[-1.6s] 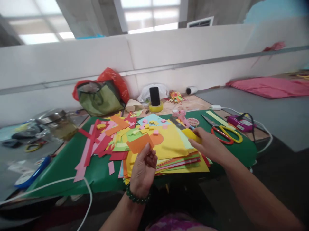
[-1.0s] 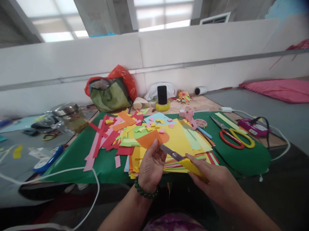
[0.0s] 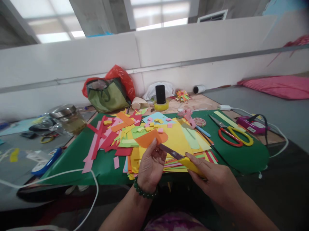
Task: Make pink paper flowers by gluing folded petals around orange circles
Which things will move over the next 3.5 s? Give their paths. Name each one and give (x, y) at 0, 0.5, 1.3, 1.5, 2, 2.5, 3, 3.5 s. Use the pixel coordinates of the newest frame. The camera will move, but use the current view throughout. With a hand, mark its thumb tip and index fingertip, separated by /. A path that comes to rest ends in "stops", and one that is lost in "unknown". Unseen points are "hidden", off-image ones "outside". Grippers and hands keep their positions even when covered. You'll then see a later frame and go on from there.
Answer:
yellow-handled knife: (185, 162) (185, 162) (179, 159) (178, 159) (180, 158) (178, 157) (176, 157) (176, 159)
orange paper piece: (148, 139) (148, 139) (148, 140) (149, 140) (145, 140) (147, 140) (145, 143) (145, 146)
left hand: (155, 141)/(155, 140) (155, 140)/(154, 140) (159, 140)/(156, 140) (159, 138)/(156, 140) (159, 138)/(155, 142) (158, 141)/(157, 144) (158, 139)/(160, 140) (163, 139)/(161, 140)
right hand: (194, 166)/(184, 153) (195, 167)/(184, 153) (184, 165)/(179, 152) (181, 165)/(177, 151) (184, 164)/(181, 150) (182, 164)/(179, 151) (179, 165)/(176, 151) (179, 165)/(176, 152)

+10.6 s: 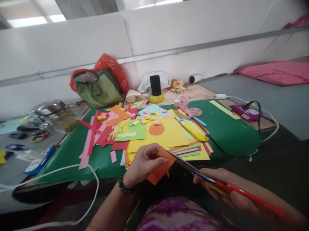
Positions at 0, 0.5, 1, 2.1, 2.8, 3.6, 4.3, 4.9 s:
orange paper piece: (162, 167) (162, 168) (161, 168) (149, 120) (143, 117) (144, 116) (146, 118) (144, 116)
scissors with red and yellow handles: (215, 184) (224, 170) (232, 159) (212, 121) (212, 121) (217, 121) hidden hidden
left hand: (171, 160)/(160, 160) (172, 162)/(165, 162) (170, 156)/(165, 156) (144, 120)/(149, 120) (144, 110)/(147, 117) (150, 119)/(149, 119) (151, 119)/(151, 121) (149, 117)/(147, 119)

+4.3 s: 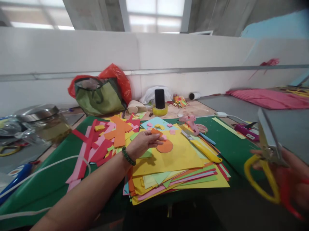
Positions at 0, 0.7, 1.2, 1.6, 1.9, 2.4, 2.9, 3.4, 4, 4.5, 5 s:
orange paper piece: (156, 132) (154, 131) (159, 134) (161, 137) (161, 137) (163, 139) (162, 139) (165, 139) (166, 142) (166, 141) (145, 124)
scissors with red and yellow handles: hidden hidden (213, 159) (196, 155) (195, 155) (197, 156) (197, 156) (215, 155) (201, 160) (224, 152) (228, 140)
left hand: (162, 134)/(161, 136) (159, 132)/(158, 134) (164, 136)/(164, 137) (166, 139)/(166, 140) (165, 138)/(165, 140) (166, 139)/(167, 142) (166, 139)/(167, 144) (167, 138)/(169, 142) (170, 144)/(172, 147) (168, 138)/(170, 146) (152, 125)/(148, 130)

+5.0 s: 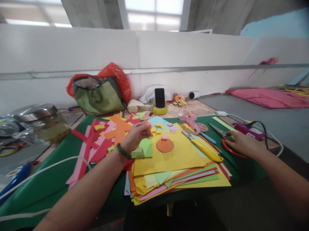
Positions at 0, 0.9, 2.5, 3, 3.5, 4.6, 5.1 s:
orange paper piece: (146, 124) (150, 130) (168, 158) stops
scissors with red and yellow handles: (229, 139) (219, 139) stops
pink glue gun: (190, 121) (190, 121) (197, 114) hidden hidden (182, 147) (182, 147)
left hand: (153, 124)/(149, 129) (155, 129)/(151, 131) (163, 157)/(164, 163) unknown
right hand: (225, 135)/(227, 135) (166, 130)/(159, 122) (194, 120)/(200, 123) unknown

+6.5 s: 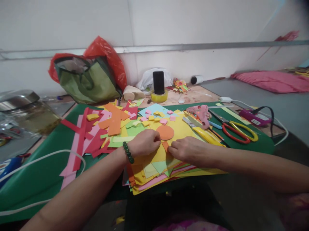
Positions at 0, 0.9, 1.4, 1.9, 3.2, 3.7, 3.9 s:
orange paper piece: (166, 146) (167, 138) (169, 140) (170, 140) (151, 125) (143, 125) (137, 127)
left hand: (157, 142)/(158, 146) (167, 138)/(167, 144) (169, 141)/(170, 148) (170, 142)/(169, 149) (113, 101)/(113, 97) (118, 104)/(121, 101) (118, 105)/(121, 101)
right hand: (177, 151)/(176, 153) (176, 144)/(170, 143) (171, 138)/(173, 142) (171, 139)/(174, 142) (152, 124)/(150, 116) (145, 125)/(145, 124) (138, 126)/(137, 125)

